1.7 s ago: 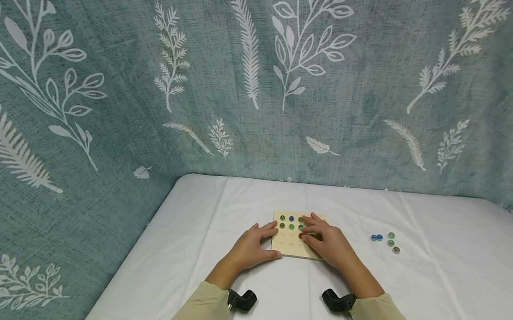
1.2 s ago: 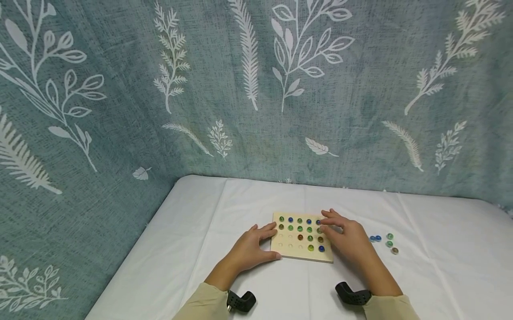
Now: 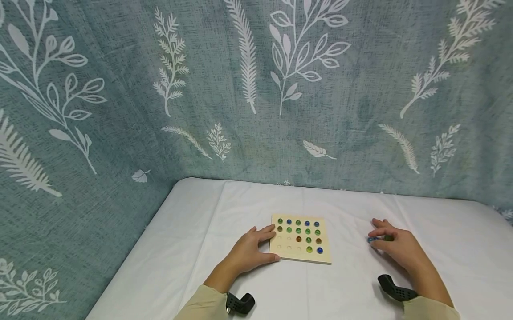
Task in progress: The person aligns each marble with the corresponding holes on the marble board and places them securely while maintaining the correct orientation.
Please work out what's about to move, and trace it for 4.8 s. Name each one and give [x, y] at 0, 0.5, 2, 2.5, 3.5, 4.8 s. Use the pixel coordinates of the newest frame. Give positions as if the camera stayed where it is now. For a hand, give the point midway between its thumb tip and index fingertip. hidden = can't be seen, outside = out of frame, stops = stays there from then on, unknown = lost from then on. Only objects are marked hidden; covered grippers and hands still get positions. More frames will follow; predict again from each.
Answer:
light blue glass marble: [370, 240] [369, 239] [367, 235] [359, 225] [298, 246] [299, 248]
right hand: [368, 235] [367, 234] [366, 230] [359, 221] [301, 244] [336, 224]

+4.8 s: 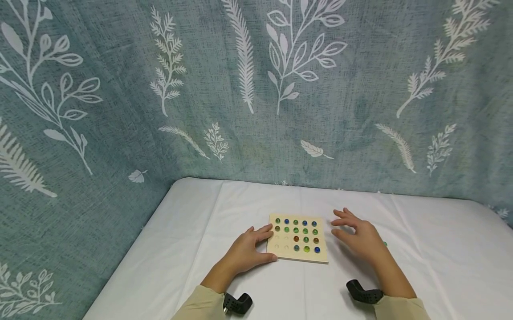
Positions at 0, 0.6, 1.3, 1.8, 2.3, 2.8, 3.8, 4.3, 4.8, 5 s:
dark blue glass marble: [372, 239] [372, 239] [372, 238] [371, 237] [370, 237] [369, 235] [330, 222] [295, 223] [287, 231] [286, 235]
right hand: [334, 224] [366, 222] [371, 234] [370, 234] [369, 234] [368, 231] [332, 218] [299, 220] [291, 229] [289, 233]

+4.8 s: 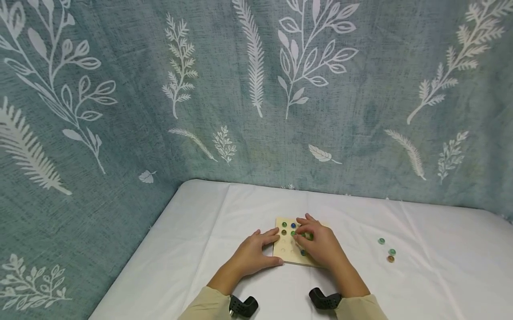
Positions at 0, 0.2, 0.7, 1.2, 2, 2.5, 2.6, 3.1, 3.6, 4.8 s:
green glass marble: [382, 241] [382, 241] [382, 241] [382, 241] [382, 241] [381, 242] [381, 242] [381, 240] [380, 238] [293, 234]
right hand: [298, 233] [296, 237] [294, 240] [302, 233] [381, 228] [383, 237] [383, 237] [384, 237] [384, 234] [299, 232]

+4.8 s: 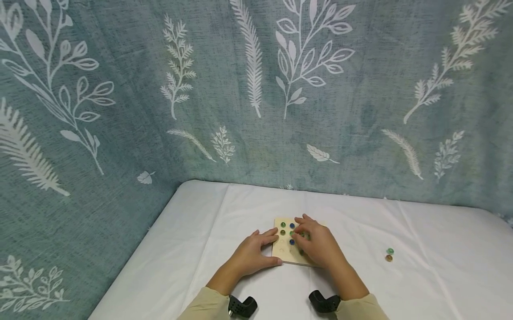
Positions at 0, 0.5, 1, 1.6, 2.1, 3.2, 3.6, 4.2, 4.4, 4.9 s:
green glass marble: [292, 234] [283, 239] stops
green glass marble: [390, 252] [390, 252] [390, 252] [390, 252] [390, 252] [369, 238] [359, 237] [356, 235] [340, 227] [295, 245]
right hand: [297, 231] [286, 237] [289, 235] [333, 224] [387, 235] [370, 236] [359, 236] [357, 231] [341, 225] [297, 244]

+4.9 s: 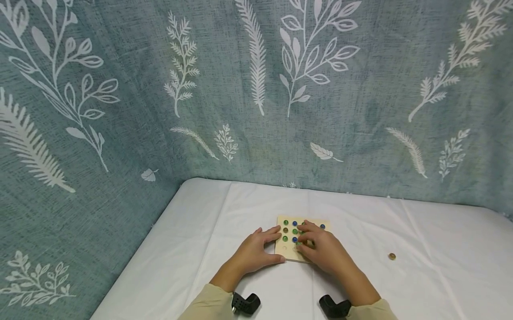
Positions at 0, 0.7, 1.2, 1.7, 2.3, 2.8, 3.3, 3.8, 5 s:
amber glass marble: [392, 256] [392, 256] [392, 256] [392, 256] [393, 255] [392, 256] [378, 241] [334, 231] hidden
right hand: [300, 242] [299, 244] [328, 234] [398, 247] [394, 252] [391, 253] [377, 237] [336, 230] unknown

